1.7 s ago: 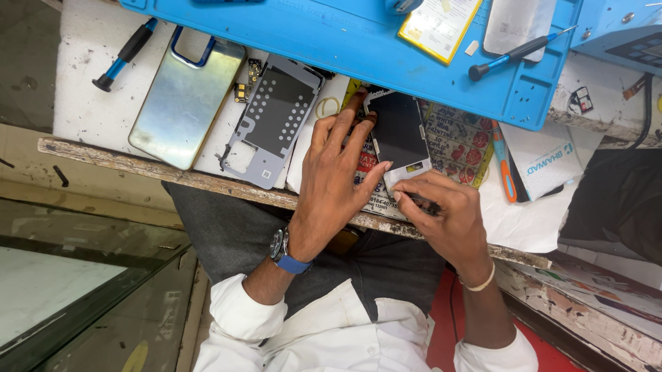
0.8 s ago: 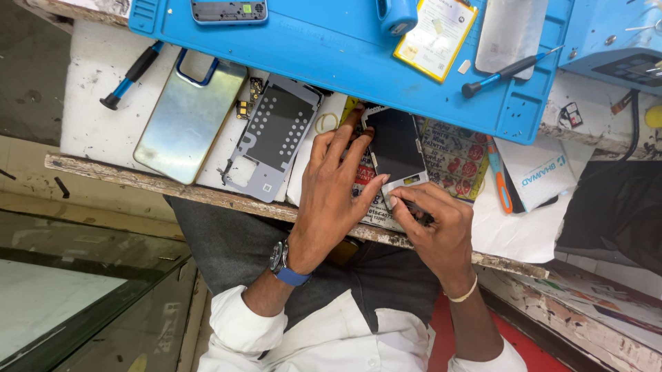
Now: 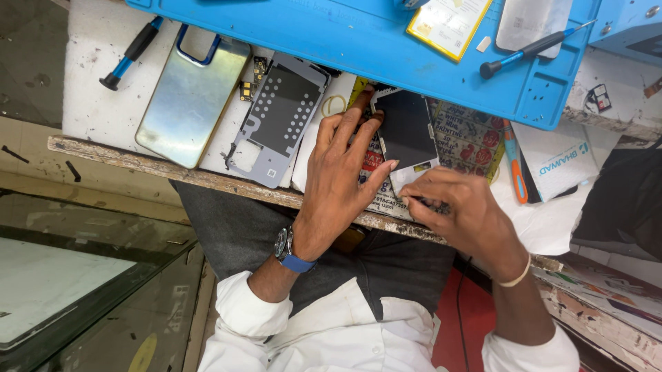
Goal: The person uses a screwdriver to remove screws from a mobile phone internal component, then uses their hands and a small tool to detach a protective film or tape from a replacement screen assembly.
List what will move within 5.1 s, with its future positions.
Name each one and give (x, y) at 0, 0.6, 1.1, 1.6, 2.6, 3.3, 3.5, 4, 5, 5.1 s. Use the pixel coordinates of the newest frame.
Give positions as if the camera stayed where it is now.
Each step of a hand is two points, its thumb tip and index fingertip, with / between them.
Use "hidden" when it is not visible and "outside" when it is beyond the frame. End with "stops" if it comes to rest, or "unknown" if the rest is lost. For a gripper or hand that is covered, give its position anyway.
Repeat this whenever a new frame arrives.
black and silver phone screen assembly: (408, 138) (411, 145) (415, 151) (413, 148) (421, 145) stops
small thin metal blade tool: (417, 199) (406, 190) (397, 183) (377, 173) (383, 173) (384, 176) (381, 171) (380, 170) stops
left hand: (395, 164)/(374, 122) (383, 170)/(389, 130) (398, 208)/(360, 130) (385, 198)/(350, 121) (381, 204)/(365, 131) (382, 203)/(362, 130) (381, 202)/(359, 130) (382, 199)/(352, 127) stops
right hand: (409, 203)/(404, 190) (439, 188)/(441, 175) (400, 184)/(400, 172) (376, 173)/(377, 163) (382, 173)/(383, 163) (382, 174)/(383, 167) (379, 171)/(380, 163) (377, 169)/(378, 159) (379, 164)/(382, 154) (378, 164)/(380, 154)

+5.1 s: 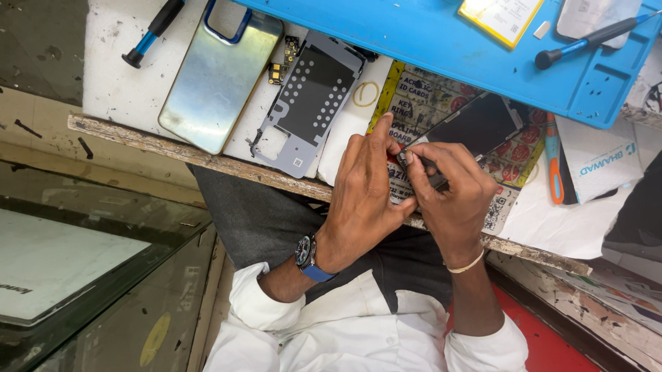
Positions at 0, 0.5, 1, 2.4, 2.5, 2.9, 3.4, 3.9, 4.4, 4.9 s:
black and silver phone screen assembly: (461, 141) (463, 138) (468, 137) (483, 167) (483, 165) (482, 161) (479, 160) (481, 160) stops
small thin metal blade tool: (417, 158) (418, 158) hidden (450, 173) (442, 166) (442, 164) (441, 161) (447, 158) (445, 151) (445, 152)
left hand: (413, 192)/(387, 113) (414, 193)/(393, 118) (416, 192)/(399, 125) (420, 201)/(429, 128) (419, 198)/(430, 121) (417, 194)/(420, 111) (416, 191)/(417, 108) stops
right hand: (412, 156)/(416, 146) (412, 156)/(416, 144) (426, 146)/(433, 137) (445, 170)/(449, 161) (433, 164)/(437, 154) (432, 157)/(435, 147) (429, 156)/(432, 146) (432, 148)/(436, 140) (433, 142)/(438, 131) (434, 143)/(440, 133)

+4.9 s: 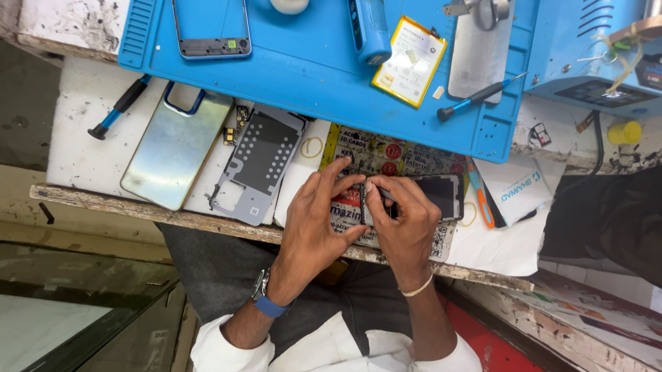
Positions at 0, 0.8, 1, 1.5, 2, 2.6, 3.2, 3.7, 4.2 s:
small thin metal blade tool: (382, 192) (379, 204) (380, 204) (378, 208) hidden hidden hidden (380, 212) (381, 213)
left hand: (367, 230)/(348, 157) (362, 228)/(352, 160) (361, 229)/(353, 163) (361, 225)/(360, 166) (351, 209)/(370, 165) (366, 187)/(361, 173) (365, 184)/(360, 171) (362, 184)/(358, 170) (365, 194)/(363, 173)
right hand: (371, 185)/(375, 176) (369, 200)/(371, 190) (368, 200)/(371, 191) (368, 203)/(369, 194) (374, 203)/(376, 191) (381, 204)/(383, 195) (374, 210)/(377, 201) (370, 210)/(368, 199) (371, 213)/(371, 202)

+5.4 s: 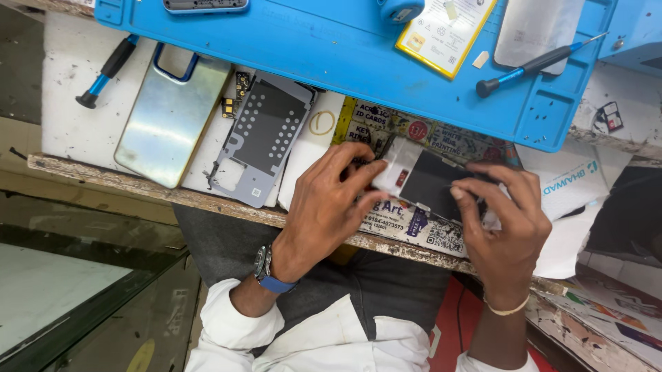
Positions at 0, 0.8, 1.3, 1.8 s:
black and silver phone screen assembly: (430, 180) (421, 174) (418, 173) (412, 176)
left hand: (386, 196)/(382, 160) (401, 210)/(372, 151) (401, 214)/(377, 153) (398, 215)/(374, 133)
right hand: (455, 187)/(460, 181) (407, 194)/(408, 185) (404, 196)/(406, 187) (401, 194)/(402, 186)

